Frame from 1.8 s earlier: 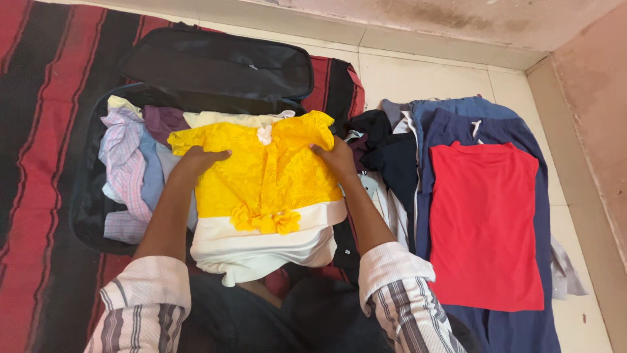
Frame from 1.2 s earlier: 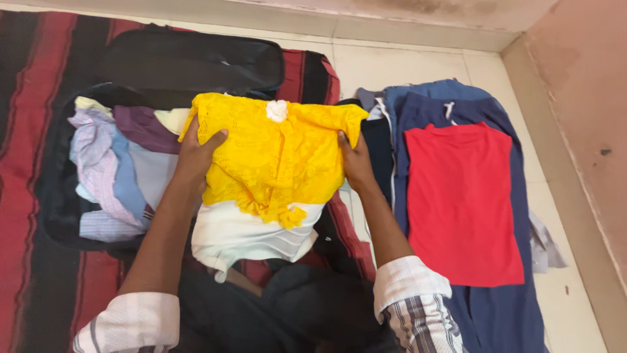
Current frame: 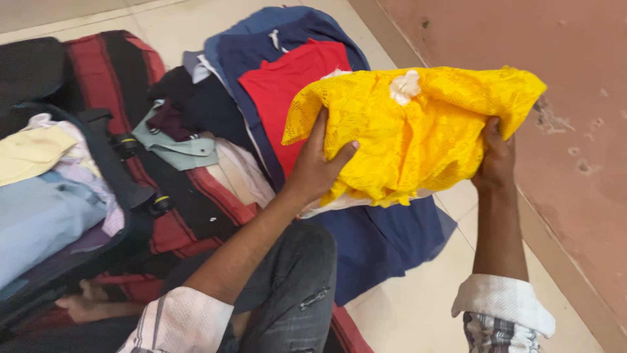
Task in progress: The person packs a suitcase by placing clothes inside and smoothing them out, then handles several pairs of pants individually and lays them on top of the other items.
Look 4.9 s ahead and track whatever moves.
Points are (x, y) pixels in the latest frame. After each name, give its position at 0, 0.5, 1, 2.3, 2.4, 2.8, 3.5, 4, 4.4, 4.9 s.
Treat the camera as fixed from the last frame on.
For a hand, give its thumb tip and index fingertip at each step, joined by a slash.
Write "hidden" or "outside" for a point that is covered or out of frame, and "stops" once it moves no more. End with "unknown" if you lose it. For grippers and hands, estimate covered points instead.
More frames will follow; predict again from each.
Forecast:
yellow lace and white dress: (402, 142) (439, 185) (377, 170) (338, 133) (336, 130) (329, 128) (323, 107) (317, 110) (316, 117) (314, 115)
left hand: (355, 144)/(329, 104) (413, 212)/(387, 173) (342, 169)/(323, 142) (290, 98)/(269, 75) (289, 96)/(271, 69) (279, 82)/(266, 66) (255, 68)/(248, 44) (243, 60)/(235, 40) (240, 69)/(230, 54) (238, 76)/(227, 59)
right hand: (496, 119)/(484, 93) (531, 144)/(507, 137) (428, 127)/(421, 121) (379, 85)/(384, 64) (377, 83)/(379, 64) (367, 62)/(373, 58) (375, 40)/(383, 13) (367, 28)/(374, 17) (363, 58)/(377, 51) (360, 46)/(370, 33)

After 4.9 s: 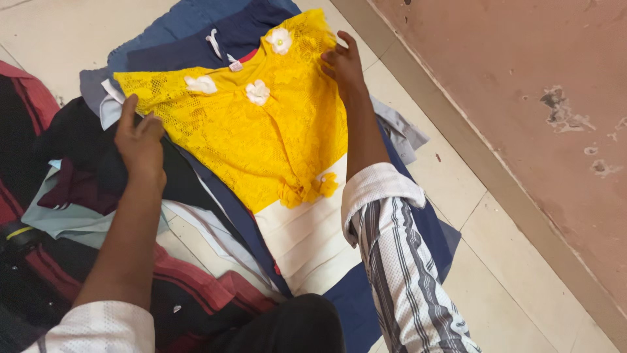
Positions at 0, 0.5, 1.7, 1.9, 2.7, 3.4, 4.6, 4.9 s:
yellow lace and white dress: (279, 155) (274, 150) (278, 165) (279, 166) (287, 171) (292, 170) (239, 200) (239, 200)
left hand: (159, 121)/(137, 95) (229, 181)/(199, 162) (271, 245)/(258, 244) (270, 255)/(260, 254) (295, 276)/(284, 264) (297, 290)/(288, 273) outside outside
right hand: (328, 51)/(339, 31) (333, 112)/(346, 103) (379, 194)/(391, 189) (387, 198)/(396, 192) (397, 220)/(400, 216) (388, 239)/(389, 233) (310, 308)/(308, 288) (212, 280)/(211, 268)

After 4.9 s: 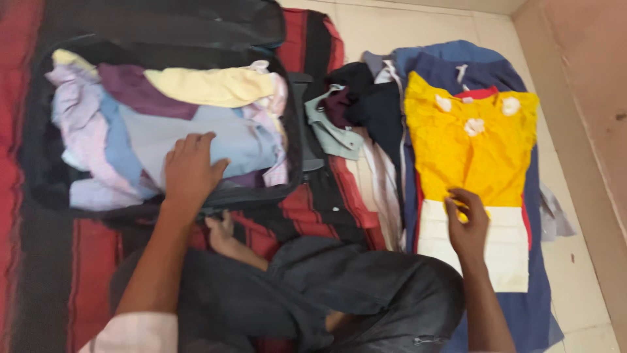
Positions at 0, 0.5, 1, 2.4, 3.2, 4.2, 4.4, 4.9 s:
light blue-grey trousers: (196, 145) (196, 145) (202, 117) (193, 113) (186, 111) (187, 111) (188, 112) (198, 109)
left hand: (226, 160)/(214, 134) (177, 112)/(154, 104) (158, 110)/(155, 106) (168, 111)/(159, 103) (175, 111)/(169, 107) (183, 110)/(173, 100) (187, 111)/(181, 104) (190, 102)/(159, 77)
right hand: (448, 198)/(453, 191) (255, 116)/(260, 99) (258, 111)/(266, 111) (232, 95)/(241, 94) (219, 106)/(229, 85) (224, 113)/(215, 84) (225, 117)/(214, 110) (251, 122)/(240, 113)

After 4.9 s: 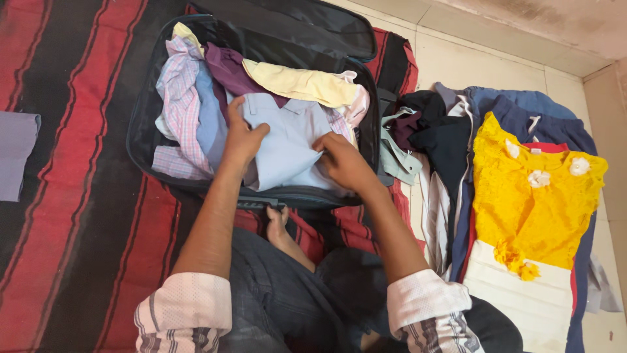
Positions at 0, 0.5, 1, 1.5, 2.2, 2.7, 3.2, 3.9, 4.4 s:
light blue-grey trousers: (286, 143) (284, 139) (290, 145) (304, 142) (320, 132) (324, 134) (334, 134) (334, 133) (322, 134)
left hand: (268, 127)/(245, 98) (306, 154)/(308, 136) (255, 127)/(240, 110) (271, 139)/(265, 128) (283, 127)/(259, 103) (309, 139)/(310, 132) (320, 142)/(320, 133) (311, 143)/(312, 114) (299, 186)/(287, 180)
right hand: (324, 160)/(317, 150) (300, 139)/(317, 123) (328, 138)/(321, 137) (337, 147)/(346, 139) (370, 136)/(368, 128) (328, 161)/(349, 148) (369, 140)/(372, 130) (367, 146)/(373, 141) (329, 175)/(337, 174)

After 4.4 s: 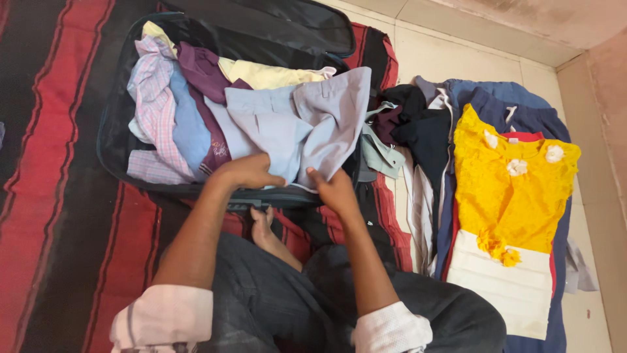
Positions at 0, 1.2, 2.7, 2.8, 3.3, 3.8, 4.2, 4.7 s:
light blue-grey trousers: (302, 129) (316, 122) (320, 125) (318, 122) (320, 123) (320, 132) stops
left hand: (282, 183)/(270, 178) (265, 109)/(267, 98) (288, 190)/(285, 142) (291, 175)/(288, 140) (289, 124)/(283, 135) (280, 207)/(277, 174) (287, 164)/(283, 157) (288, 143)/(289, 136)
right hand: (312, 171)/(320, 169) (373, 131)/(376, 123) (331, 168)/(342, 154) (322, 167)/(331, 160) (353, 147)/(337, 139) (313, 190)/(326, 172) (326, 178)/(324, 175) (366, 156)/(360, 147)

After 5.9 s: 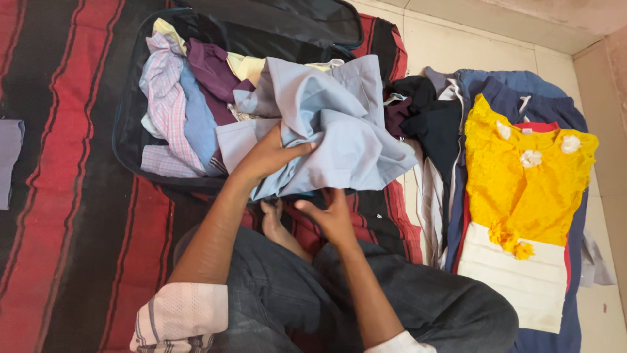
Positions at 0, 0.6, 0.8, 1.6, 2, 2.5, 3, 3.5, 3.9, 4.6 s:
light blue-grey trousers: (325, 132) (322, 129) (319, 129) (311, 129) (305, 132) (307, 135) (309, 163) (318, 185) (319, 205) (325, 211)
left hand: (313, 147)/(309, 123) (290, 177)/(285, 171) (291, 173)/(292, 167) (289, 174)/(286, 150) (288, 162)/(284, 140) (291, 197)/(294, 173) (306, 234)/(303, 215) (308, 272)/(311, 259) (291, 310)/(292, 296) (245, 241)/(233, 231)
right hand: (301, 204)/(324, 172) (323, 163)/(322, 167) (330, 159)/(328, 153) (314, 178)/(313, 172) (315, 166)/(313, 159) (311, 191)/(312, 174) (329, 213)/(321, 202) (363, 236)/(339, 238) (370, 280)/(358, 278) (396, 238)/(406, 226)

